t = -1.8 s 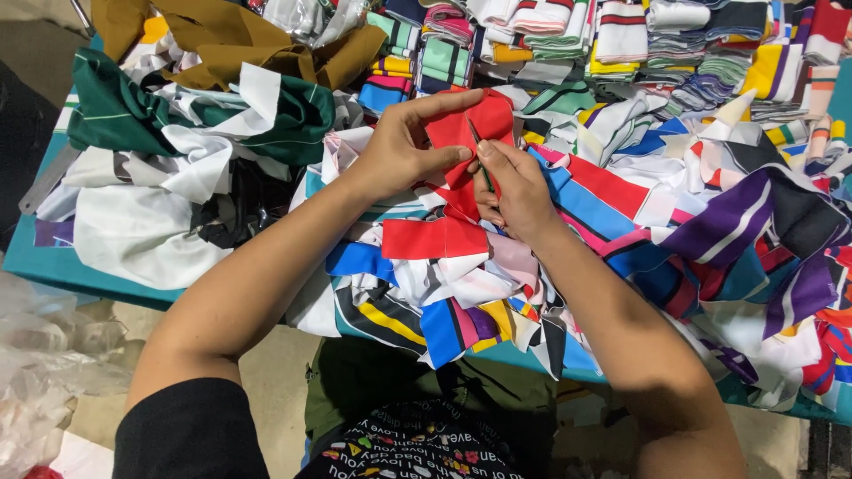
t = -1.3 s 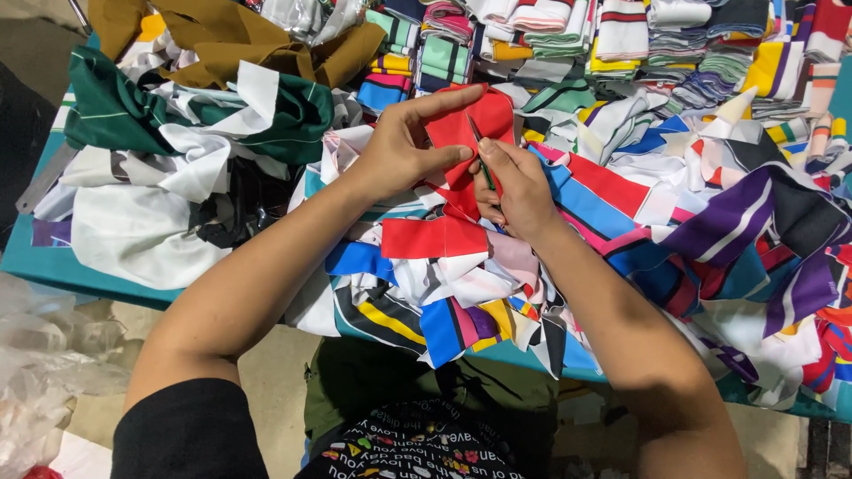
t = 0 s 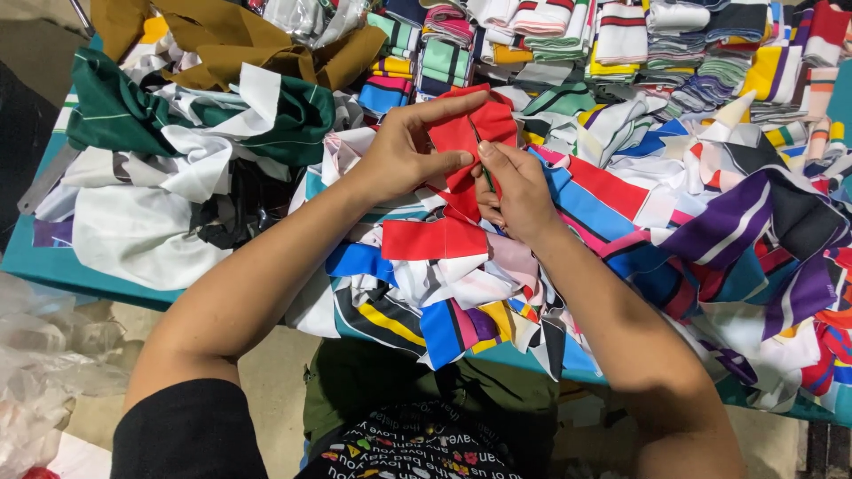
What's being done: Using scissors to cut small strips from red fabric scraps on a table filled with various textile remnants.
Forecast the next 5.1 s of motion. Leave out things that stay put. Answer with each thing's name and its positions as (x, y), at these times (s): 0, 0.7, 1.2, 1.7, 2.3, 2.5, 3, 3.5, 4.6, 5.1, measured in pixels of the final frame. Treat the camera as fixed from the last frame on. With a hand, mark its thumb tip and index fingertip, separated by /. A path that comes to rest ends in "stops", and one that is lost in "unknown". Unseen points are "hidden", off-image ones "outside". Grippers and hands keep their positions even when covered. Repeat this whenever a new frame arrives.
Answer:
small thread-snip scissors: (482, 156) (481, 159) (482, 157) (482, 158) (484, 158) (484, 158) (482, 158) (478, 162) (547, 142) (549, 142)
left hand: (474, 157)/(485, 93) (470, 147)/(481, 91) (473, 152)/(479, 88) (475, 154)/(479, 87) (474, 155)/(479, 87) (476, 160)/(481, 90) (474, 156)/(482, 91) (433, 105)/(463, 98) (519, 269)/(548, 243) unknown
right hand: (482, 145)/(475, 177) (480, 148)/(481, 184) (480, 147)/(479, 181) (481, 148)/(479, 179) (482, 148)/(483, 180) (482, 147)/(485, 182) (481, 149)/(484, 179) (482, 140)/(457, 162) (532, 152)/(540, 155) (534, 148)/(538, 154)

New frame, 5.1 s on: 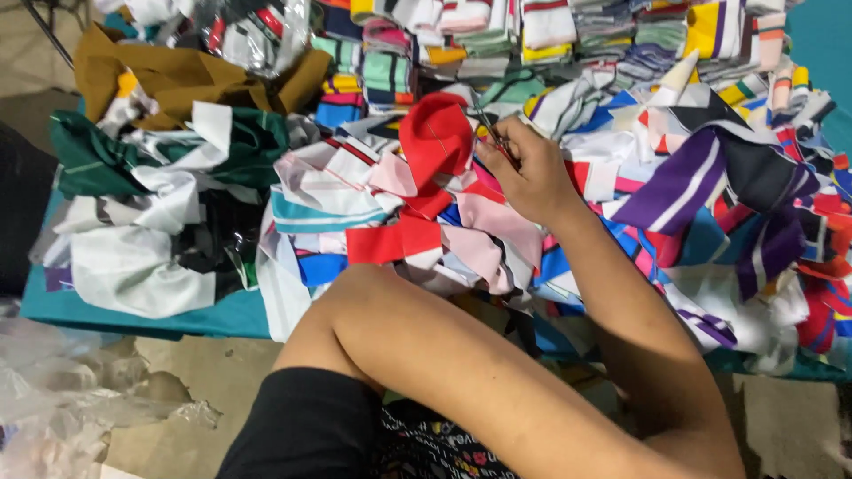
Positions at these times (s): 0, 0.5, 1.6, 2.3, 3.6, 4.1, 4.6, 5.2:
small thread-snip scissors: (498, 138) (501, 143) (500, 140) (535, 128) (479, 166) (504, 137) (499, 140) (528, 102)
red fabric scrap: (435, 141) (435, 141) (451, 145) (457, 146) (452, 141) (449, 147) (448, 160) (456, 146)
right hand: (482, 146)/(490, 152) (482, 150)/(503, 165) (479, 143)/(496, 153) (535, 150)/(532, 142) (480, 149)/(476, 150) (496, 127)/(488, 132) (501, 138)/(495, 131) (506, 105)/(495, 113)

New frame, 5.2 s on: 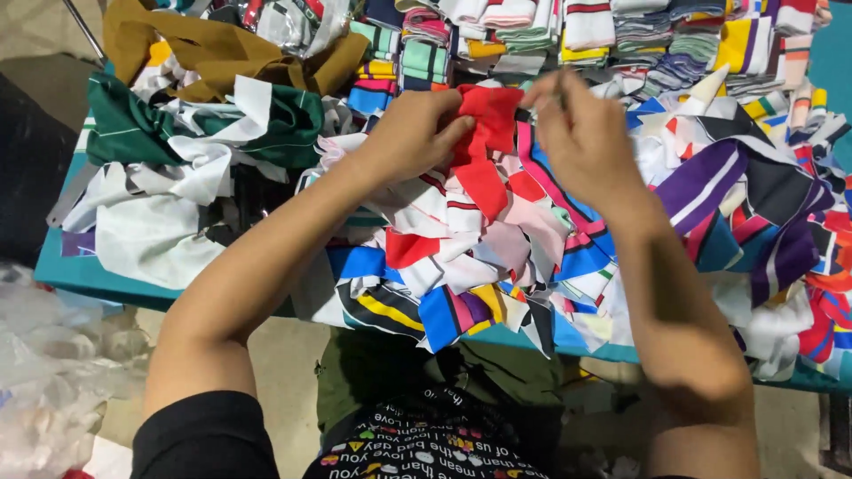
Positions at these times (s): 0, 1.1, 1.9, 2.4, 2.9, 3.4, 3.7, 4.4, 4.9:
small thread-snip scissors: (562, 96) (549, 126) (554, 118) (568, 117) (560, 122) (554, 124) (547, 129) (538, 139) (524, 138)
left hand: (471, 122)/(455, 132) (461, 137)/(456, 117) (469, 160)/(461, 158) (457, 155)/(469, 128) (458, 156)/(474, 138) (446, 170)/(485, 138) (447, 147)/(475, 136) stops
right hand: (541, 97)/(527, 105) (514, 134)/(510, 132) (514, 132)/(513, 133) (534, 109)/(528, 115) (529, 111)/(525, 118) (518, 115)/(514, 124) (520, 120)/(515, 125) (511, 129)/(507, 135) (503, 135)/(501, 141)

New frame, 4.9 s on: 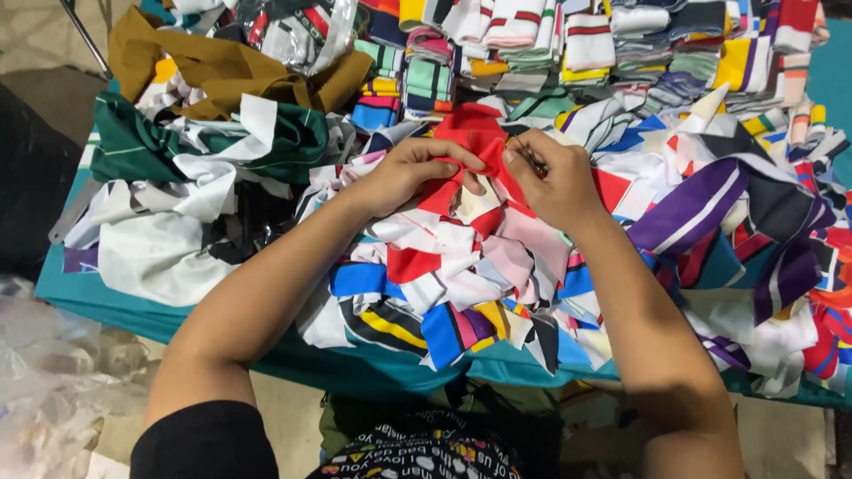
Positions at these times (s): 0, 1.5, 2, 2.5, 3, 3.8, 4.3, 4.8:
small thread-snip scissors: (531, 158) (527, 167) (530, 158) (601, 136) (582, 132) (593, 242) (738, 252) (660, 143)
red fabric scrap: (474, 150) (475, 154) (476, 149) (490, 173) (499, 175) (452, 141) (462, 175) (516, 183)
left hand: (454, 167)/(481, 159) (454, 158)/(481, 152) (453, 160)/(479, 154) (464, 163)/(490, 167) (489, 155)/(525, 151) (479, 181)/(501, 171) (431, 133)/(451, 122) (505, 148)/(530, 137)
right hand: (510, 155)/(508, 160) (511, 161)/(511, 163) (515, 158)/(515, 158) (587, 144)/(584, 131) (552, 133)/(570, 159) (595, 255)/(614, 262) (678, 234)/(704, 255) (616, 151)/(614, 159)

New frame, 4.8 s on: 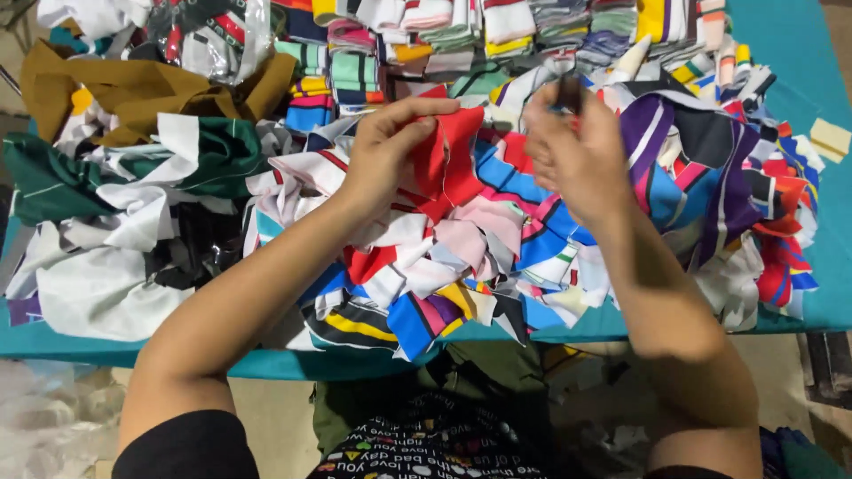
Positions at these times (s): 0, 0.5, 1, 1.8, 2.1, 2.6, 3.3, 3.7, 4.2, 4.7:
small thread-snip scissors: (570, 96) (452, 162) (452, 159) (429, 179) (436, 177) (437, 178) (432, 175) stops
red fabric scrap: (446, 157) (419, 145) (416, 144) (416, 140) (412, 141) (410, 137) (409, 138) (418, 141) stops
left hand: (428, 123)/(450, 109) (417, 126)/(434, 103) (421, 123)/(438, 99) (410, 117)/(421, 88) (404, 117)/(412, 86) (410, 127)/(408, 90) (411, 134)/(411, 90) (409, 119)/(428, 96) (410, 112)/(435, 100) (403, 102)/(439, 98)
right hand: (530, 110)/(531, 119) (458, 120)/(432, 131) (456, 119)/(430, 141) (425, 153)/(408, 163) (427, 149)/(413, 165) (428, 151)/(418, 172) (426, 145)/(421, 170) (421, 139)/(424, 170) (433, 135)/(422, 155) (433, 137)/(421, 157)

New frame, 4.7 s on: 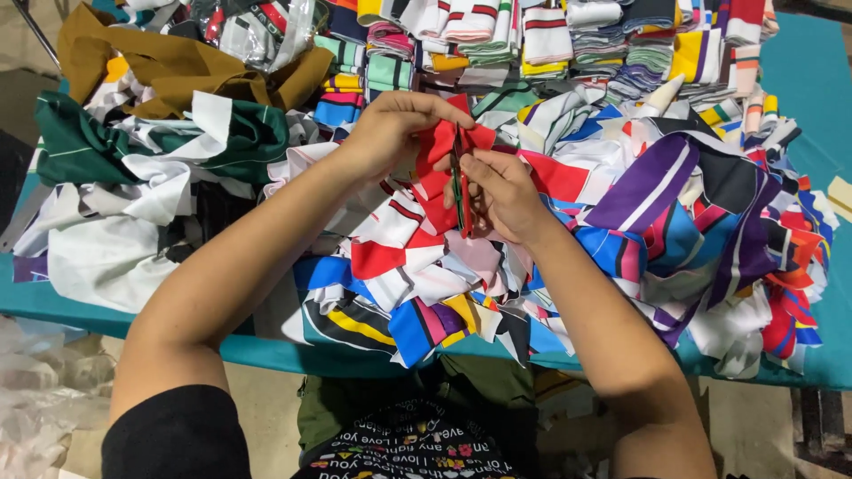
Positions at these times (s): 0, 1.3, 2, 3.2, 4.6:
left hand: (436, 113)/(472, 113) (448, 158)/(457, 105) (449, 161)/(456, 108) stops
right hand: (461, 150)/(446, 168) (455, 161)/(449, 181) (456, 164)/(451, 184) stops

